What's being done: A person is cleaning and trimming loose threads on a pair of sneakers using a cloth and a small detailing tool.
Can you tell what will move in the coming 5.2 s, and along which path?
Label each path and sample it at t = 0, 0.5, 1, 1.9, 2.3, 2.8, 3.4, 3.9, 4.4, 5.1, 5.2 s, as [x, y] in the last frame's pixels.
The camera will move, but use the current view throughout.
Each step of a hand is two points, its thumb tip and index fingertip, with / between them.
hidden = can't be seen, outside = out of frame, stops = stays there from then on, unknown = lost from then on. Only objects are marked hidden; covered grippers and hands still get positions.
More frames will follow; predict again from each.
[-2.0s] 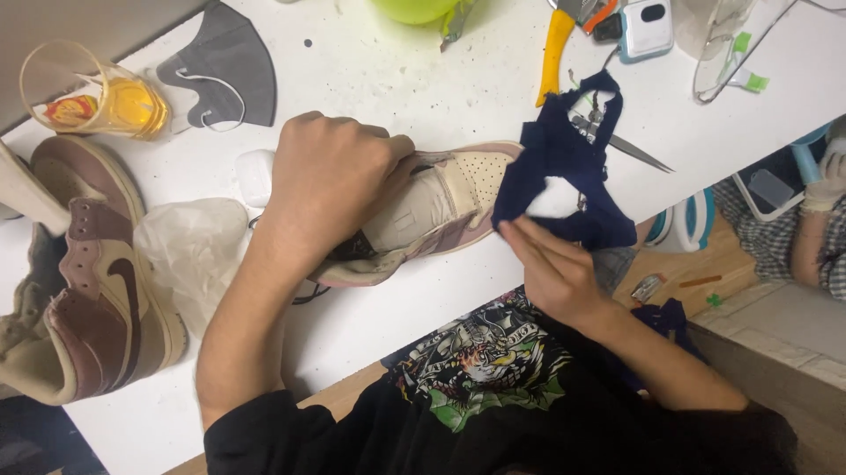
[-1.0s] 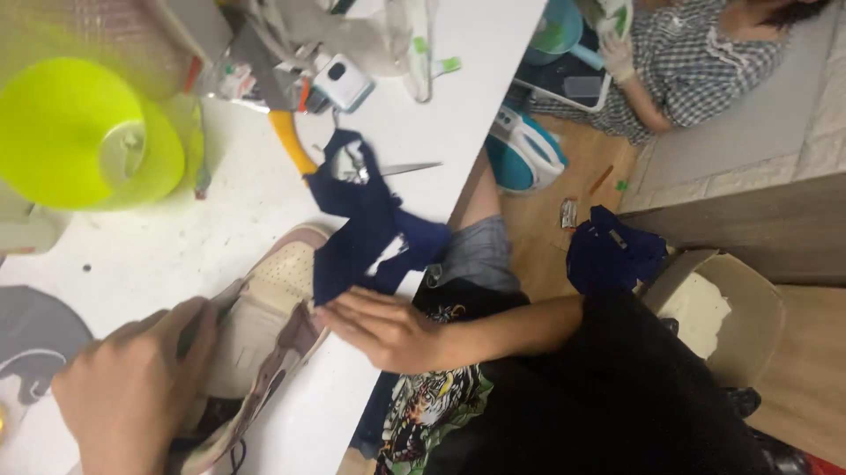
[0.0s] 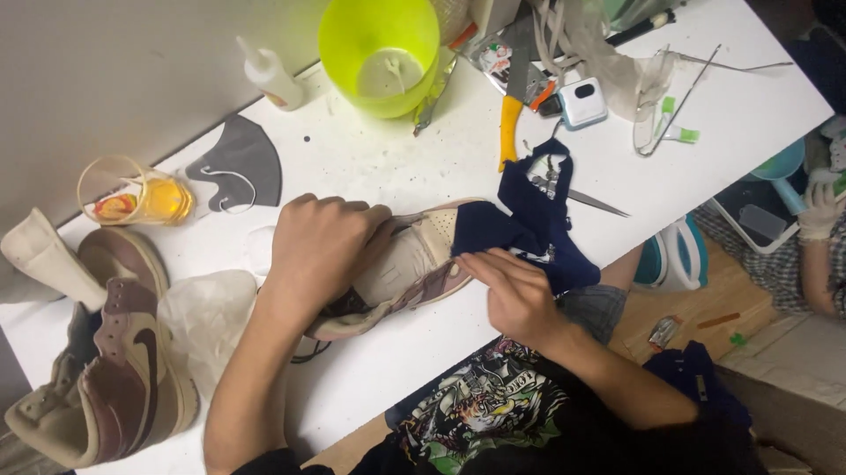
navy blue cloth: [529, 222] [541, 198] [501, 236] [571, 153] [536, 152] stops
white toothbrush: [395, 71] [395, 71] [395, 71] [395, 71] [390, 72] [385, 72] [383, 71] hidden hidden [522, 198] [519, 200]
left hand: [380, 231]/[377, 222] [385, 218]/[364, 236] [386, 221]/[366, 237] [383, 221]/[364, 239] [384, 221]/[364, 237] [376, 223]/[365, 234] [379, 222]/[367, 234] [373, 227]/[367, 237] stops
right hand: [492, 269]/[459, 257] [575, 185]/[550, 154] [428, 153]/[406, 100] [621, 177]/[611, 133] [363, 66]/[394, 85] [419, 42]/[403, 42] [420, 34]/[410, 50] unknown

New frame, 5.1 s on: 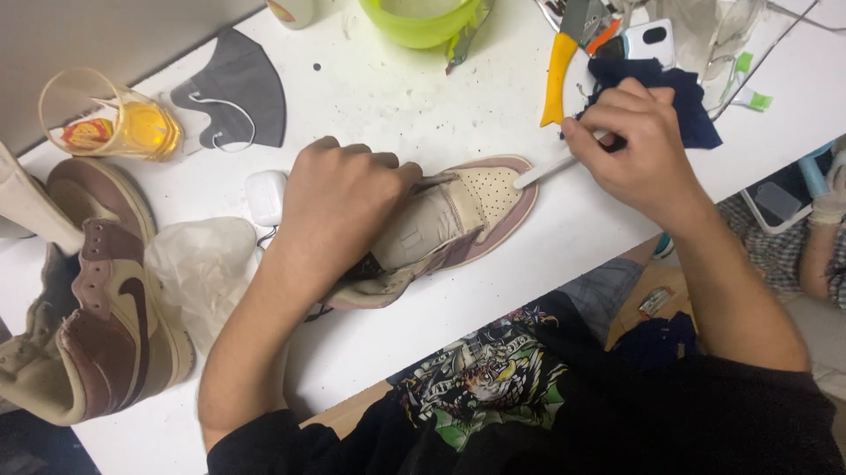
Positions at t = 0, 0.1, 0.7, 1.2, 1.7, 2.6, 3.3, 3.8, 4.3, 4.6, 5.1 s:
white toothbrush: [562, 160] [556, 162] [547, 181] [564, 174] [531, 201] [555, 159] [553, 156] [522, 186] [551, 161] [542, 173] [531, 145]
left hand: [386, 189]/[384, 196] [385, 190]/[383, 197] [385, 189]/[382, 198] [385, 190]/[382, 197] [382, 188]/[380, 195] [382, 189]/[381, 196] [379, 186]/[401, 181] [378, 190]/[401, 182] [385, 188]/[382, 199] [380, 183]/[400, 181] [375, 187]/[398, 182]
right hand: [564, 121]/[587, 149] [567, 121]/[588, 150] [555, 133]/[569, 159] [585, 128]/[589, 159] [563, 150]/[573, 176] [583, 113]/[585, 137] [575, 109]/[584, 143] [542, 136]/[556, 163] [568, 111]/[573, 138] [543, 121]/[564, 146] [548, 100]/[563, 131]

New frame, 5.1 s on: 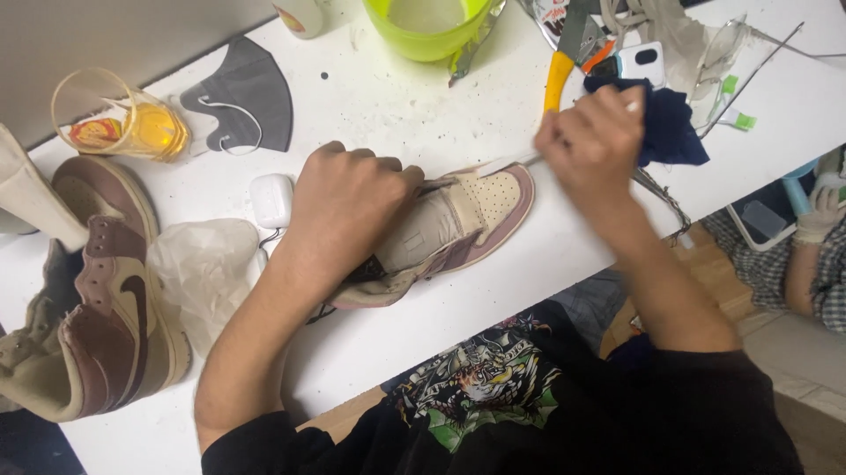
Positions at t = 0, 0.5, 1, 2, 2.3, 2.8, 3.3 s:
navy blue cloth: [654, 121] [654, 121] [654, 121] [624, 119] [634, 126] [559, 158] [589, 167]
white toothbrush: [529, 156] [516, 196] [539, 192] [428, 1] stops
left hand: [380, 190]/[402, 186] [376, 191]/[400, 187] [381, 190]/[404, 185] [387, 194]/[383, 198] stops
right hand: [546, 112]/[560, 142] [527, 146]/[543, 176] [548, 139]/[566, 166] [623, 123]/[665, 85] [652, 121]/[655, 121] [501, 219]/[474, 215] [640, 232]/[628, 206]

